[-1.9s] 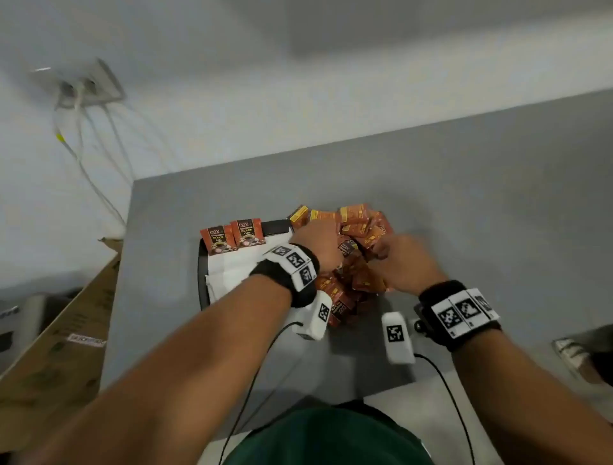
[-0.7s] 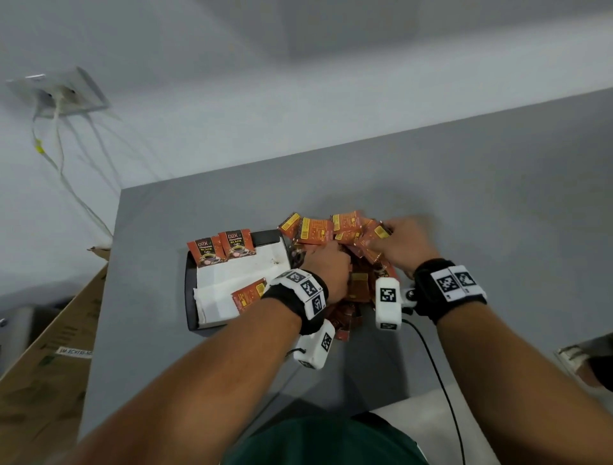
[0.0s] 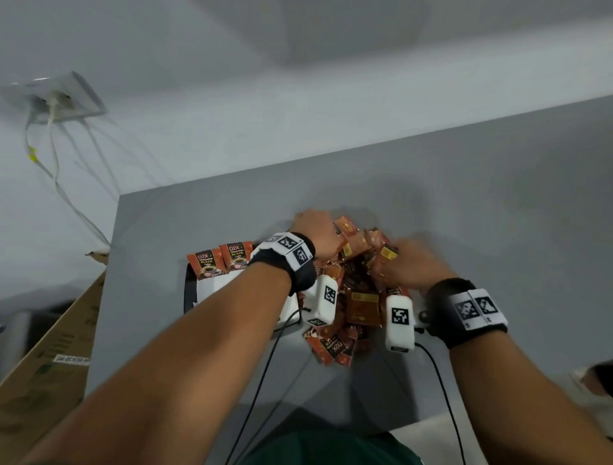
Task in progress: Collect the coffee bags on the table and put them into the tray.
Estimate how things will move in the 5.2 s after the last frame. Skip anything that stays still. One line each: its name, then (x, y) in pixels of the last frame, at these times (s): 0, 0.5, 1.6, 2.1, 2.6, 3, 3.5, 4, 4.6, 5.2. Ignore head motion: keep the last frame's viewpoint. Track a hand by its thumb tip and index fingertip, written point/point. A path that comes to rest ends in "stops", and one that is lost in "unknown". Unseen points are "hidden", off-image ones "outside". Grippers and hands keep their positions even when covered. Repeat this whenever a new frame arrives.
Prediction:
bunch of orange coffee bags: (345, 230) (341, 229) (332, 214) (355, 225) (361, 241) (360, 233) (304, 198) (233, 318) (239, 326) (250, 323)
bunch of orange coffee bags: (383, 253) (362, 234) (360, 232) (387, 226) (387, 245) (385, 242) (367, 224) (251, 310) hidden hidden
left hand: (331, 236)/(326, 244) (331, 249)/(327, 232) (323, 221)/(325, 221) (347, 231)/(346, 231) (351, 246)/(348, 227) (352, 240)/(354, 223) (303, 202)/(306, 175) (222, 331)/(235, 306) (253, 341)/(248, 315) (252, 337)/(256, 314)
right hand: (375, 270)/(379, 273) (354, 247)/(355, 245) (363, 242)/(367, 246) (372, 233)/(376, 242) (382, 256)/(378, 252) (377, 253)/(383, 257) (364, 233)/(358, 217) (261, 316)/(250, 295) (247, 340)/(251, 294) (255, 296)/(255, 290)

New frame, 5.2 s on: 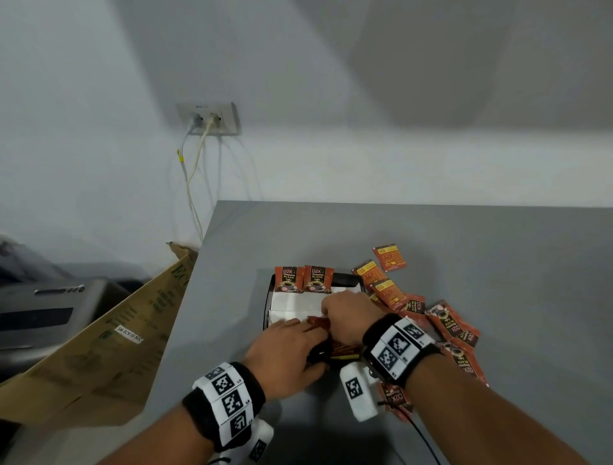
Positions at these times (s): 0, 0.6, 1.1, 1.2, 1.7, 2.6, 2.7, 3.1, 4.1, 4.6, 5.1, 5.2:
bunch of orange coffee bags: (324, 345) (314, 345) (338, 342) stops
bunch of orange coffee bags: hidden hidden hidden hidden hidden hidden hidden hidden (406, 279) (386, 287) (396, 274) (395, 278)
bunch of orange coffee bags: hidden hidden hidden hidden hidden (438, 306) (436, 305) (447, 301) (428, 297) hidden hidden hidden
left hand: (328, 359)/(331, 338) (324, 358)/(315, 319) (374, 314)/(374, 301) (395, 311)/(393, 305) (392, 318)/(401, 318) (387, 305)/(389, 288) (387, 303)/(390, 288) (390, 302)/(392, 290) (413, 265)/(409, 271) (400, 275)/(392, 272) (392, 263)/(385, 269) (393, 271)/(384, 273)
right hand: (329, 321)/(327, 315) (327, 345)/(338, 344) (420, 321)/(418, 317) (430, 338)/(434, 336) (398, 333)/(404, 326) (436, 316)/(445, 310) (435, 316)/(445, 306) (449, 304)/(452, 293) (423, 298)/(420, 299) (388, 319)/(387, 297) (394, 308)/(395, 295) (394, 306)/(395, 295)

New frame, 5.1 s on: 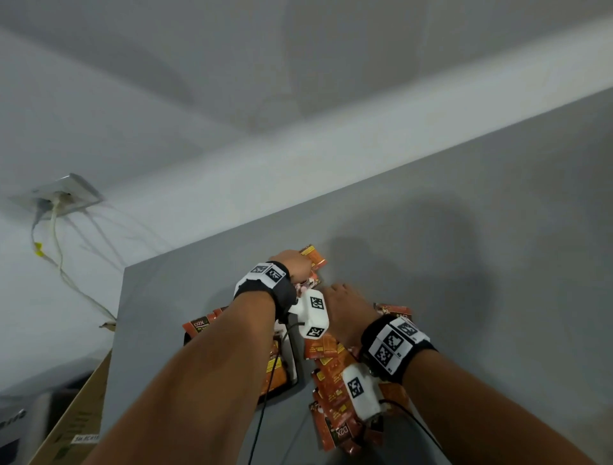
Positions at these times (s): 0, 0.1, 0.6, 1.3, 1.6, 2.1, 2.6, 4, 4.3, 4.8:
bunch of orange coffee bags: (311, 279) (313, 283) (312, 276) (311, 268) (314, 257) (320, 261) (327, 270) (349, 313) (341, 298) (222, 331)
bunch of orange coffee bags: hidden hidden hidden (339, 301) (344, 298) (363, 268) (381, 310) (392, 345) (390, 331) (254, 322)
left hand: (302, 271)/(301, 278) (307, 278)/(303, 281) (315, 295)/(303, 291) (303, 261)/(304, 256) (302, 253)/(301, 262) (311, 270)/(307, 258) (329, 271)/(322, 272) (337, 324)/(334, 326) (328, 304)/(328, 282) (203, 341)/(209, 336)
right hand: (319, 315)/(317, 300) (317, 313)/(318, 300) (318, 314)/(318, 299) (341, 325)/(344, 290) (339, 317)/(342, 286) (358, 286)/(359, 280) (383, 329)/(385, 294) (394, 380)/(398, 339) (379, 353)/(377, 345) (256, 336)/(250, 317)

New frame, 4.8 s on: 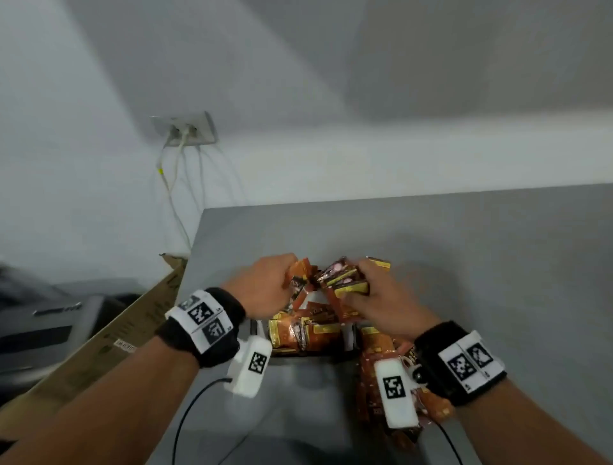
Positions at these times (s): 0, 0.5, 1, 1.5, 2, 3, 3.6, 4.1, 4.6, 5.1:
bunch of orange coffee bags: (300, 283) (303, 325) (303, 331) (304, 338) (304, 341) hidden (305, 336) stops
bunch of orange coffee bags: hidden hidden hidden hidden hidden hidden (427, 322) (429, 373) (422, 386) (452, 367)
bunch of orange coffee bags: hidden hidden hidden hidden hidden hidden hidden (400, 406) (398, 416) (394, 425)
left hand: (291, 284)/(298, 282) (297, 332)/(295, 338) (298, 366)/(304, 315) (296, 357)/(294, 324) (305, 362)/(299, 323) (378, 315)/(383, 310) (395, 362)/(400, 332) (401, 374)/(411, 367) (399, 392)/(413, 364) (385, 409)/(391, 402)
right hand: (341, 293)/(339, 276) (314, 343)/(305, 317) (306, 350)/(304, 303) (317, 358)/(308, 320) (302, 361)/(305, 325) (398, 337)/(391, 315) (425, 326)/(427, 320) (436, 371)/(435, 371) (430, 415)/(425, 367) (452, 396)/(461, 368)

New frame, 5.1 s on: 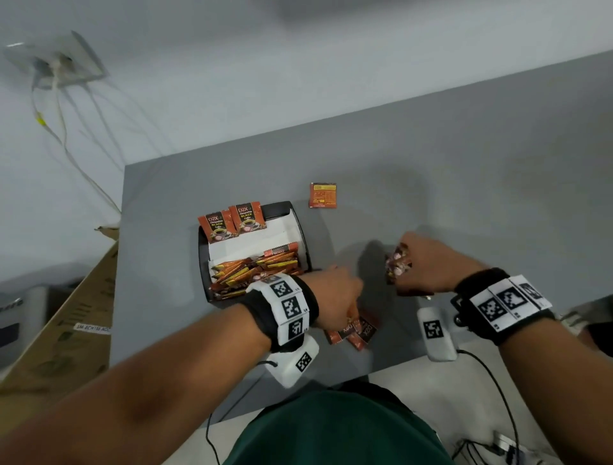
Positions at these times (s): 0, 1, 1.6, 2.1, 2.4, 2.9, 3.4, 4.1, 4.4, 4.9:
bunch of orange coffee bags: (397, 265) (335, 211) (310, 210) (330, 211) (354, 220) (319, 181) (259, 240) (261, 265) (261, 265) (257, 258)
bunch of orange coffee bags: (349, 324) (355, 320) (351, 307) (358, 320) (357, 316) (250, 205) (237, 244) hidden hidden hidden
left hand: (341, 314)/(345, 307) (346, 299)/(357, 287) (334, 304)/(347, 284) (340, 328)/(363, 293) (340, 318)/(363, 288) (258, 208)/(251, 191) (237, 255)/(238, 234) (257, 296)/(253, 245) (255, 291)/(248, 245) (253, 285)/(247, 236)
right hand: (399, 289)/(405, 264) (338, 214)/(342, 193) (318, 219)/(301, 188) (334, 216)/(337, 202) (355, 227)/(352, 210) (319, 194)/(317, 179) (263, 242)/(258, 237) (256, 294)/(248, 235) (263, 296)/(250, 223) (259, 286)/(248, 222)

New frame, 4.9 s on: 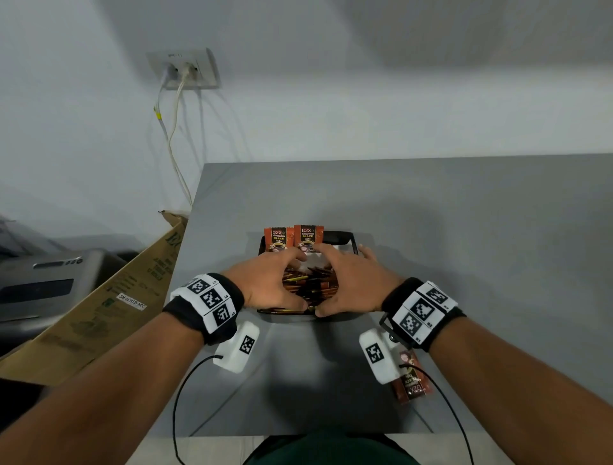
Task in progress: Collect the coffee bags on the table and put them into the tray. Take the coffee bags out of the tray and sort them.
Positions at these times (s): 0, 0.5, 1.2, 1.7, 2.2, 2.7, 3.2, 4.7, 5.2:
orange and black coffee bag: (308, 237) (308, 237) (308, 237) (308, 240) (295, 236) (296, 260) hidden hidden hidden
orange and black coffee bag: (411, 381) (411, 381) (404, 368) (356, 233) (331, 245) (319, 256) hidden hidden hidden
bunch of orange coffee bags: (310, 280) (315, 278) (314, 280) (314, 280) (314, 280) (314, 280) (307, 277) (306, 272) (306, 265)
left hand: (307, 307)/(307, 257) (311, 302)/(310, 252) (292, 255)/(297, 247) (297, 231)/(297, 234) (278, 227)/(287, 233) (286, 257)/(296, 258) (304, 288)/(304, 268) (290, 251)/(300, 246) (288, 265)/(299, 254)
right hand: (312, 310)/(313, 244) (320, 309)/(323, 244) (410, 381)/(410, 365) (367, 229)/(355, 235) (348, 247)/(329, 233) (328, 251)/(315, 254) (308, 287)/(325, 275) (312, 268)/(324, 265) (325, 259)/(332, 263)

